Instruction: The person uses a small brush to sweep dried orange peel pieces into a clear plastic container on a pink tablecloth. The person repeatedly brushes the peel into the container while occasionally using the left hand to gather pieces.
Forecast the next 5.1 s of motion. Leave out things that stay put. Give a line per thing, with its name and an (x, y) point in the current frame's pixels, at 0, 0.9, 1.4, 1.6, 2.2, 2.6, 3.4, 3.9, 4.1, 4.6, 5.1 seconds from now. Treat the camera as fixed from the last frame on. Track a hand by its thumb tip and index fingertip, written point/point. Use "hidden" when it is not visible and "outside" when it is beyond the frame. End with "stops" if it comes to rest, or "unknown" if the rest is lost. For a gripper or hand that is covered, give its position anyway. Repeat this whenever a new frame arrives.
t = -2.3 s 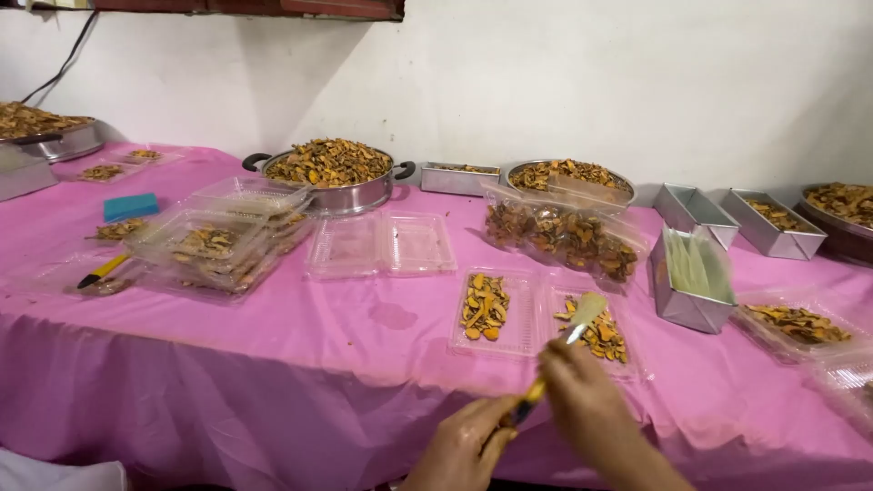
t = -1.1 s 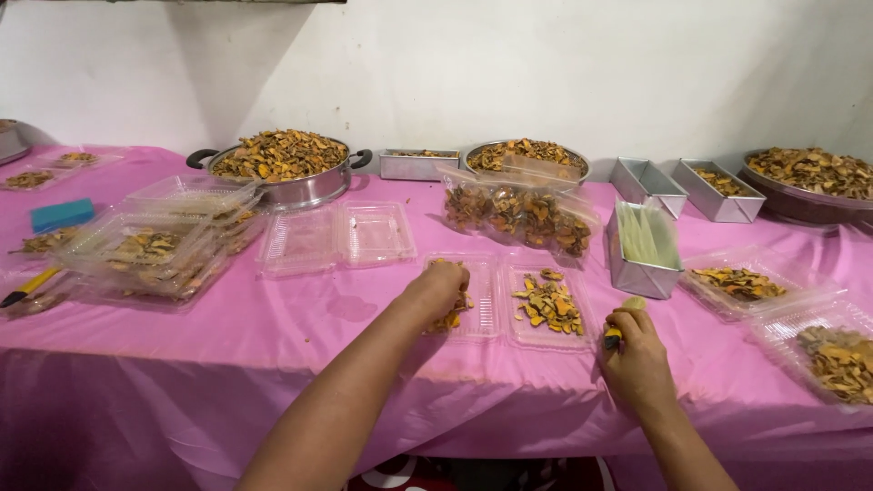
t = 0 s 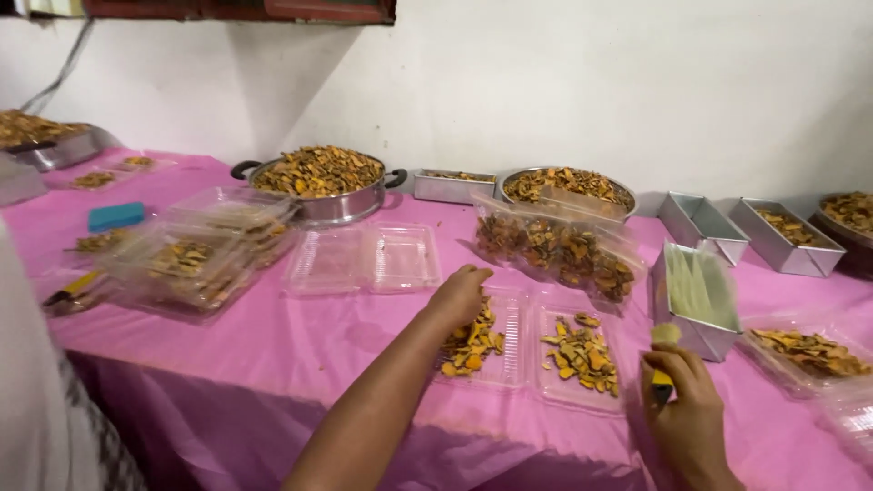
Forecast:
yellow-handled brush: (663, 371) (585, 294) (567, 320) (602, 302) (532, 315) (542, 316) (556, 333) stops
left hand: (472, 293)/(490, 269) (477, 328)/(477, 328) (501, 340)/(495, 334) (483, 352)/(485, 338) (491, 334)/(483, 336) (479, 321)/(480, 327) (495, 321)/(504, 321) (488, 337)/(479, 346) (493, 322)/(498, 318) (453, 336)/(465, 342) (507, 346)/(515, 337)
right hand: (647, 366)/(643, 357) (567, 340)/(569, 302) (578, 344)/(554, 334) (578, 337)/(580, 308) (541, 331)/(521, 322) (549, 345)/(522, 315) (567, 364)/(536, 332) (564, 368)/(539, 334) (571, 367)/(540, 336) stops

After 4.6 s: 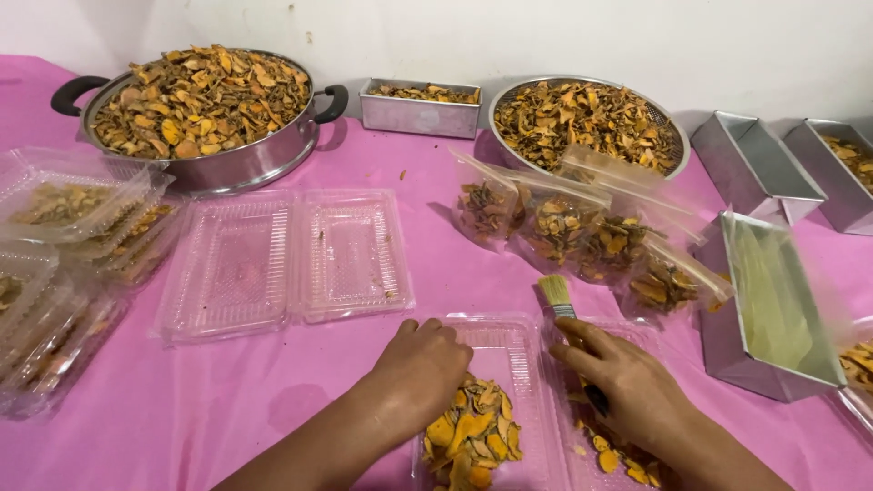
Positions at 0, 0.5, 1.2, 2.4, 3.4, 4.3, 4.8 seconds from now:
yellow-handled brush: (576, 346) (575, 345) (574, 345) (607, 338) (604, 387) (620, 352) (621, 351)
thin dried peel sliver: hidden hidden hidden hidden hidden (495, 331) (479, 359)
left hand: (436, 373)/(451, 374) (517, 413)/(524, 387) (521, 461)/(520, 433) (493, 433)/(533, 416) (481, 326)/(481, 277) (497, 334)/(504, 329) (479, 449)/(483, 455)
right hand: (586, 394)/(551, 348) (594, 392)/(551, 348) (581, 389)/(549, 346) (597, 354)/(577, 336) (590, 387)/(579, 388) (609, 355)/(598, 345) (607, 353)/(596, 344)

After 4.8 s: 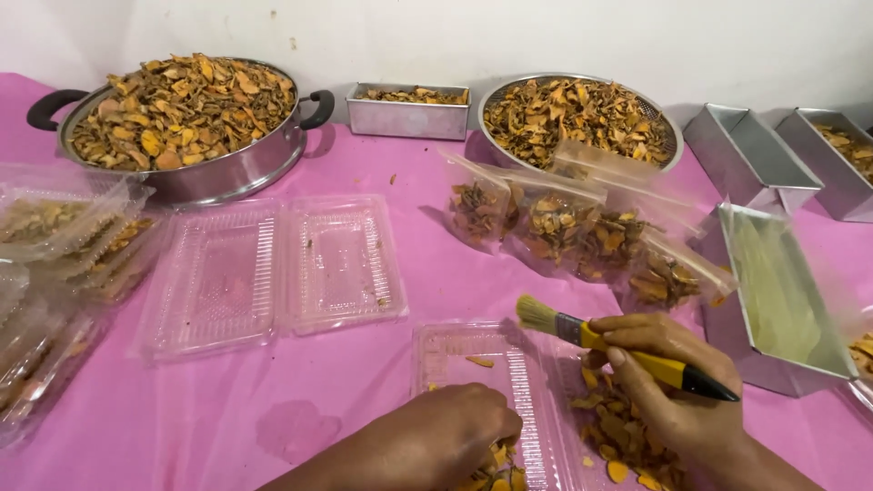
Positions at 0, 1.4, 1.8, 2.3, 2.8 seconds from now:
yellow-handled brush: (625, 351) (633, 357) (644, 345) (641, 350) (640, 343)
small dried peel strip: hidden (495, 337) (497, 353) (480, 350) (480, 350)
left hand: (481, 458)/(486, 464) (499, 337)/(510, 314) (503, 359)/(515, 343) (531, 490)/(496, 474) unknown
right hand: (610, 353)/(598, 344) (627, 367)/(621, 353) (637, 345)/(629, 336) (633, 349)/(624, 339) (632, 340)/(626, 331)

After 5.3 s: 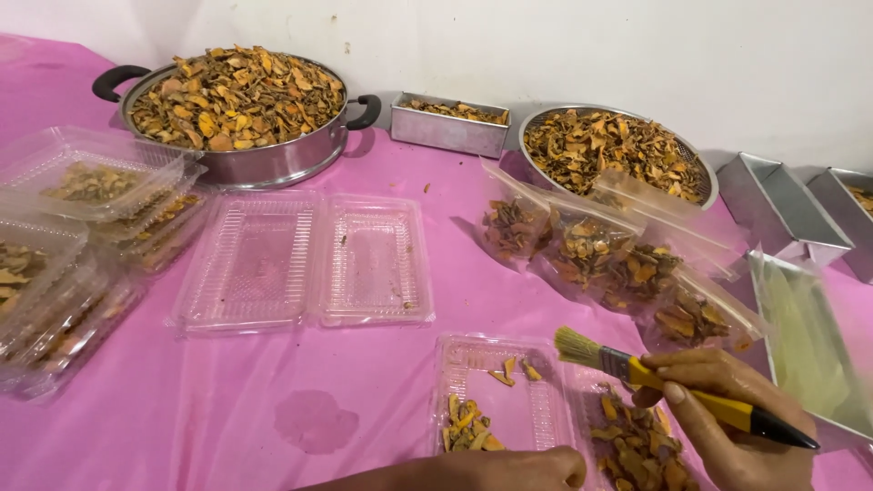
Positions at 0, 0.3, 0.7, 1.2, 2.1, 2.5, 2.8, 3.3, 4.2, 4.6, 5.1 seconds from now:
yellow-handled brush: (675, 389) (664, 394) (664, 390) (666, 375) (679, 383) (683, 391) (685, 396) (685, 391) (652, 407) (686, 375) (683, 381)
round dark dried peel piece: hidden hidden hidden hidden (525, 359) (508, 360) (500, 360) stops
right hand: (658, 382)/(648, 370) (649, 393)/(633, 380) (648, 389)/(635, 375) (659, 371)/(643, 360) (667, 393)/(655, 380) (668, 390)/(656, 382) (668, 389)/(653, 375) (675, 385)/(659, 374) (631, 412)/(621, 389) (685, 380)/(677, 368) (671, 370)/(660, 370)

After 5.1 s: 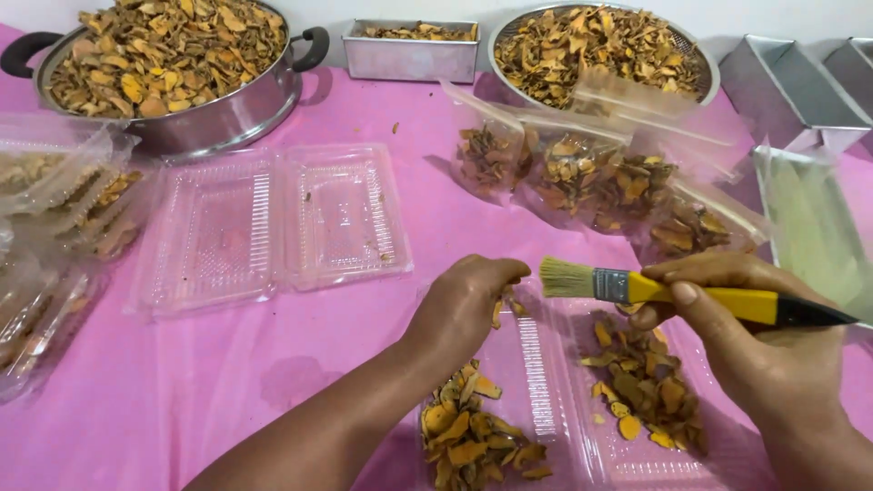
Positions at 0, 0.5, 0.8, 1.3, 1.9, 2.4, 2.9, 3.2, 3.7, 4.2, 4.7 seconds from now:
yellow-handled brush: (686, 293) (691, 295) (687, 289) (644, 337) (684, 276) (679, 280) (678, 281) (674, 280) stops
left hand: (490, 292)/(527, 269) (536, 489)/(523, 478) (558, 476)/(512, 481) (508, 301)/(515, 276) (499, 283)/(513, 270) (485, 311)/(517, 310) (453, 406)/(464, 413) (475, 394)/(476, 416) (468, 410)/(476, 425) (518, 458)/(513, 444) (488, 430)/(510, 439)
right hand: (672, 283)/(661, 285) (675, 287)/(661, 285) (672, 281)/(662, 278) (631, 344)/(619, 325) (690, 272)/(674, 260) (676, 274)/(665, 265) (675, 275)/(668, 268) (672, 276)/(660, 268) stops

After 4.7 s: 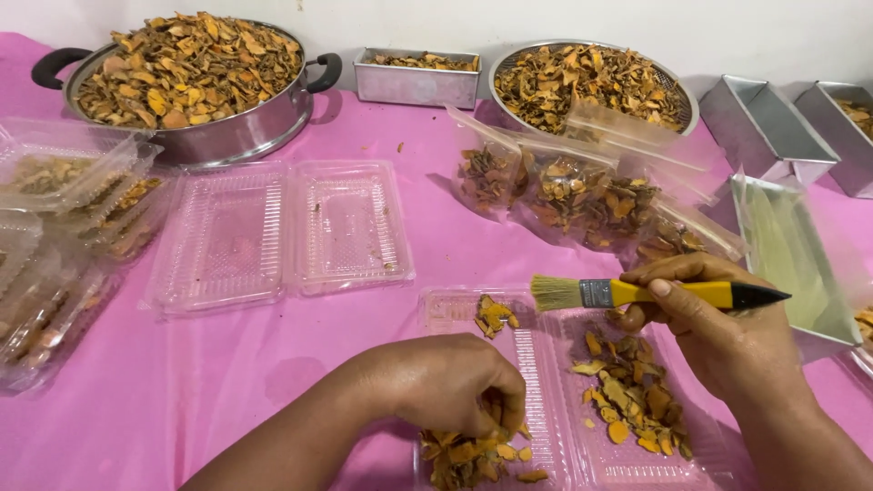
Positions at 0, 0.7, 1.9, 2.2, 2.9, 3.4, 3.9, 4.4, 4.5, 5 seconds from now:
yellow-handled brush: (655, 293) (634, 322) (669, 303) (659, 303) (665, 304) (645, 315) (641, 314) (659, 304) (648, 312) (674, 307)
orange dried peel slice: (491, 412) (509, 313) (500, 308) (498, 306) (498, 306) hidden hidden hidden hidden hidden
small dried peel piece: hidden hidden hidden hidden hidden (506, 320) (507, 308) (506, 311) (504, 307) (497, 299)
left hand: (486, 432)/(507, 440) (504, 295)/(506, 294) (510, 335)/(529, 330) (509, 417)/(485, 436) (506, 403)/(498, 425) (511, 328)/(515, 290) (506, 307)/(506, 264) (512, 313)/(513, 278) (494, 311)/(513, 276) (498, 435)/(497, 420)
right hand: (656, 290)/(644, 282) (637, 343)/(618, 328) (666, 298)/(655, 295) (653, 293)/(642, 293) (662, 298)/(653, 295) (634, 312)/(624, 306) (644, 313)/(622, 321) (656, 302)/(642, 299) (645, 313)/(628, 305) (666, 299)/(653, 296)

